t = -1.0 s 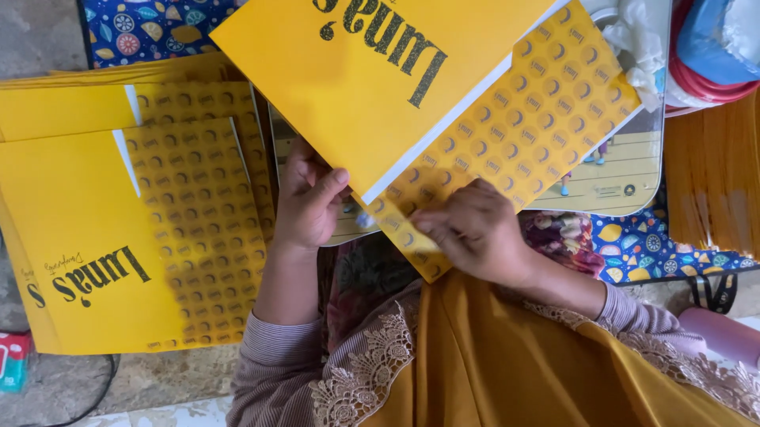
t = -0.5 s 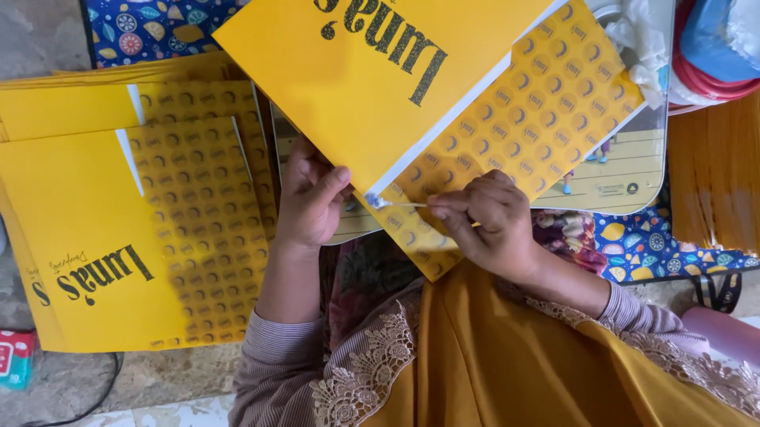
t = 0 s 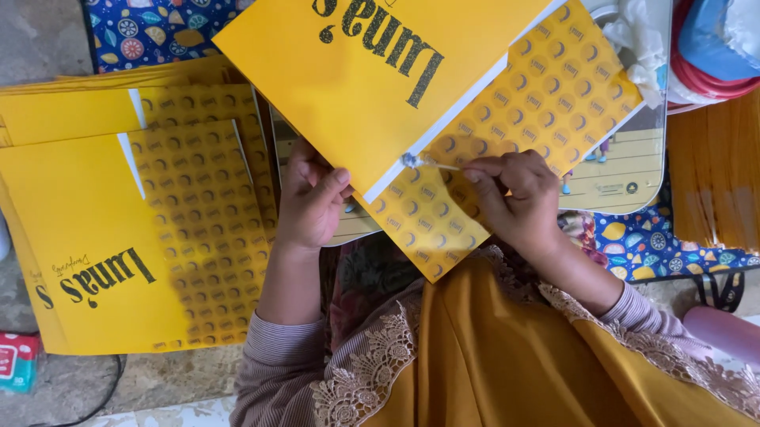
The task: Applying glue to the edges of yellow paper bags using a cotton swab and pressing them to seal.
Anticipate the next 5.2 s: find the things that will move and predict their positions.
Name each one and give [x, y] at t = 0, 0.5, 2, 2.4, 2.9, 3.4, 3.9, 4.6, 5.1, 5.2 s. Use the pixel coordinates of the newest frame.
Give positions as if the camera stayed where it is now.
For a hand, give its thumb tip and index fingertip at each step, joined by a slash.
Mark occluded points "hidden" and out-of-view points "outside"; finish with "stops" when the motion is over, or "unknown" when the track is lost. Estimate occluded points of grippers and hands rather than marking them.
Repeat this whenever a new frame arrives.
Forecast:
yellow Luna's paper bag: [429, 100] [427, 101] [428, 100] [428, 101] [428, 101] [428, 101] [429, 99] [423, 101] [407, 120] [406, 120]
cotton swab: [435, 165] [479, 125] [497, 107] [497, 108] [504, 105] [533, 78] [546, 67] [462, 160] [394, 219] [389, 219]
right hand: [473, 169]/[477, 179] [512, 131]/[509, 136] [528, 117]/[528, 123] [529, 117]/[528, 122] [541, 116]/[536, 119] [566, 97]/[562, 98] [584, 82]/[576, 80] [506, 165]/[504, 180] [429, 227]/[430, 230] [419, 228]/[431, 234]

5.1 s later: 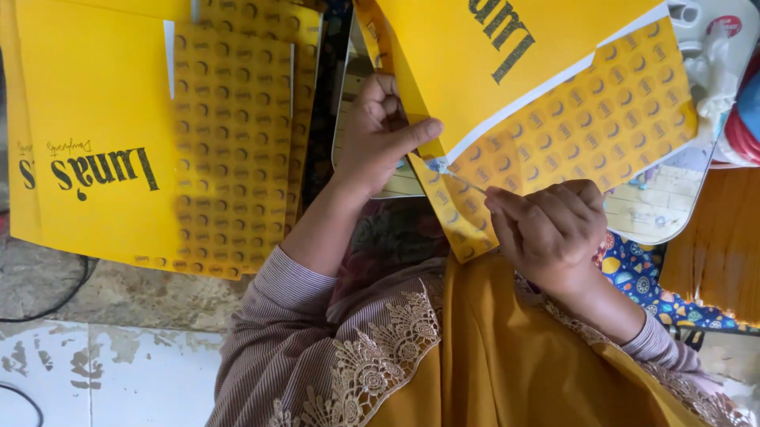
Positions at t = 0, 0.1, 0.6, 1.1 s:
right hand: [494, 195]/[496, 197] [483, 193]/[492, 203] [497, 189]/[501, 191] [478, 193]/[481, 193]

